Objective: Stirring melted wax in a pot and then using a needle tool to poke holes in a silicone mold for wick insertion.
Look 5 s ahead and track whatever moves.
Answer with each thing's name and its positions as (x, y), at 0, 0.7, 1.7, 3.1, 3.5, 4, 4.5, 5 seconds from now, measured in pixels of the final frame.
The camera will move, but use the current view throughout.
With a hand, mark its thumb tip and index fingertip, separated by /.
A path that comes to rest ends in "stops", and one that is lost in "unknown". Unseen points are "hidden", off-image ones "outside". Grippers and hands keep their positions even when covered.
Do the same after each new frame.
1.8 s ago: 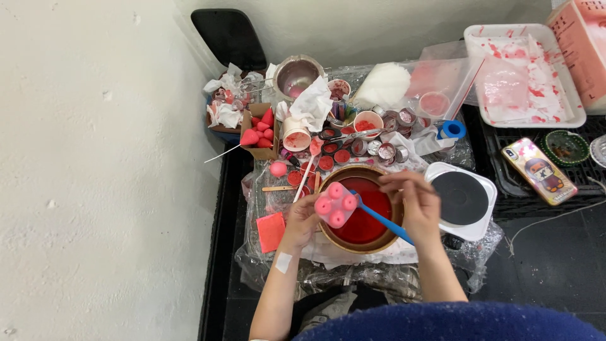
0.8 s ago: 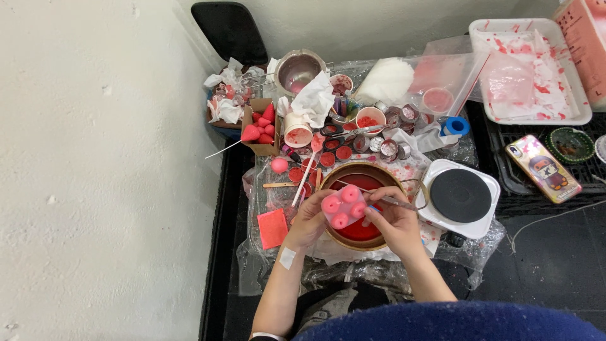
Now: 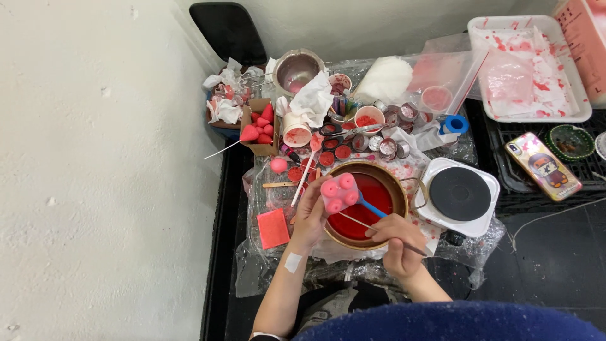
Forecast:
pink four-cavity silicone mold: (339, 193) (348, 188) (325, 178) (323, 189) (328, 191) (344, 200) (359, 217) (369, 220)
metal needle tool: (383, 234) (384, 214) (390, 221) (401, 222) (382, 224) (386, 214) hidden hidden
left hand: (324, 196)/(327, 179) (344, 203)/(338, 184) (310, 185)/(319, 175) (302, 183)/(334, 179) (308, 185)/(336, 177) (329, 209)/(343, 176) (361, 207)/(359, 196) (374, 218)/(375, 200)
right hand: (396, 237)/(379, 236) (389, 214)/(373, 217) (390, 219)/(374, 218) (401, 220)/(386, 218) (379, 220)/(369, 219) (385, 214)/(370, 213) (372, 195)/(359, 192) (377, 199)/(363, 199)

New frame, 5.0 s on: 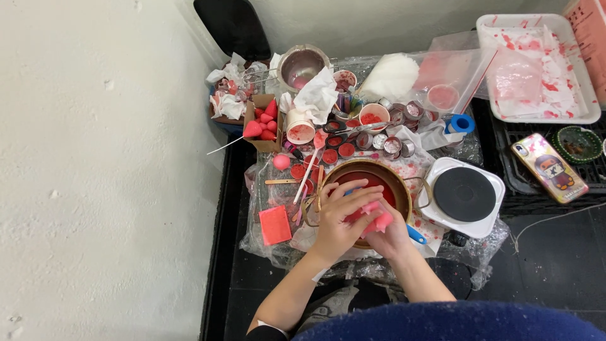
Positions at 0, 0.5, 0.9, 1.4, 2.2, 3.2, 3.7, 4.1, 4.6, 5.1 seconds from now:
pink four-cavity silicone mold: (373, 217) (377, 219) (376, 221) (344, 205) (335, 208) (357, 203) (356, 196) (357, 190) (354, 188) (358, 197)
metal needle tool: hidden hidden hidden (380, 196) (387, 208) (395, 184) (402, 219) (396, 211) (393, 198) (390, 194)
left hand: (379, 214)/(380, 196) (382, 216)/(383, 200) (382, 219)/(382, 202) (344, 196)/(347, 184) (342, 196)/(355, 192) (345, 194)/(351, 184) (342, 191)/(349, 177) (350, 194)/(351, 176) (350, 191)/(346, 179) (364, 208)/(357, 189)
right hand: (382, 197)/(368, 196) (381, 198)/(366, 195) (377, 205)/(372, 207) (392, 195)/(380, 198) (363, 220)/(381, 208) (367, 203)/(389, 184) (401, 216)/(390, 214) (392, 206)/(383, 205) (394, 197)/(381, 197) (399, 191)/(390, 202)

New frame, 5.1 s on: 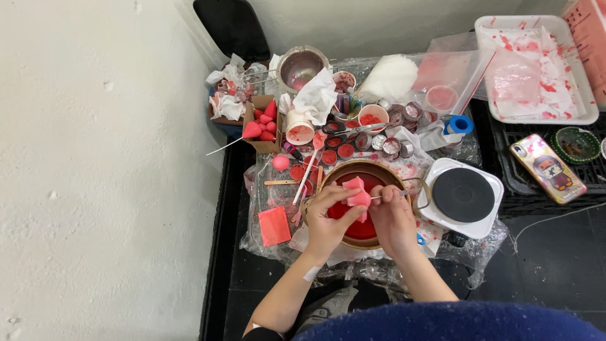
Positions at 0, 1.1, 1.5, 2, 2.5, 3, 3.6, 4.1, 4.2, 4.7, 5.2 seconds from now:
pink four-cavity silicone mold: (357, 198) (364, 200) (368, 201) (367, 203) (367, 202) (376, 203) stops
metal needle tool: (389, 195) (417, 204) (427, 212) (422, 207) (416, 203) (414, 200) (401, 204) hidden hidden hidden hidden
left hand: (362, 208)/(356, 190) (364, 214)/(361, 197) (369, 218)/(367, 202) (367, 218)/(365, 201) (370, 219)/(369, 204) (388, 224)/(382, 205) (390, 223)/(381, 207) (394, 223)/(383, 207) (393, 224)/(383, 206) (392, 227)/(384, 211) (390, 225)/(386, 211)
right hand: (397, 192)/(388, 203) (422, 203)/(408, 208) (431, 213)/(413, 214) (424, 208)/(409, 213) (421, 200)/(408, 209) (420, 197)/(408, 209) (411, 197)/(403, 207) (405, 195)/(395, 204) (405, 194)/(396, 203) (400, 194)/(393, 199) (396, 192)/(375, 189)

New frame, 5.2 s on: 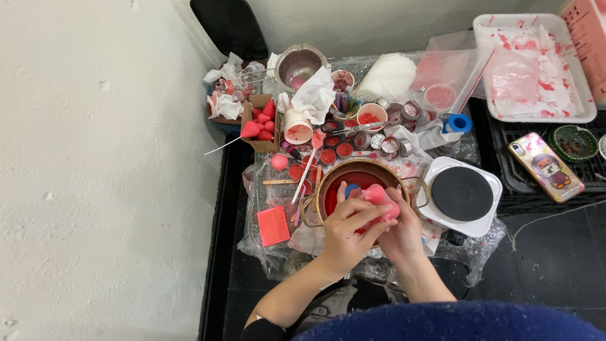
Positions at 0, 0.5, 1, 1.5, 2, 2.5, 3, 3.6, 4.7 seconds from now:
pink four-cavity silicone mold: (381, 203) (381, 203) (381, 204) (380, 199) (382, 197) (382, 196) (382, 195) (360, 198) (348, 206)
left hand: (392, 223)/(388, 209) (394, 225)/(389, 211) (392, 223)/(389, 210) (390, 217)/(385, 204) (393, 217)/(387, 201) (395, 217)/(388, 199) (393, 215)/(387, 198) (343, 190)/(351, 183) (339, 196)/(344, 188)
right hand: (397, 190)/(376, 186) (395, 188)/(373, 186) (395, 186)/(371, 191) (398, 187)/(377, 190) (403, 188)/(386, 188) (406, 188)/(388, 186) (405, 186)/(385, 181) (395, 201)/(400, 194) (377, 197)/(369, 198)

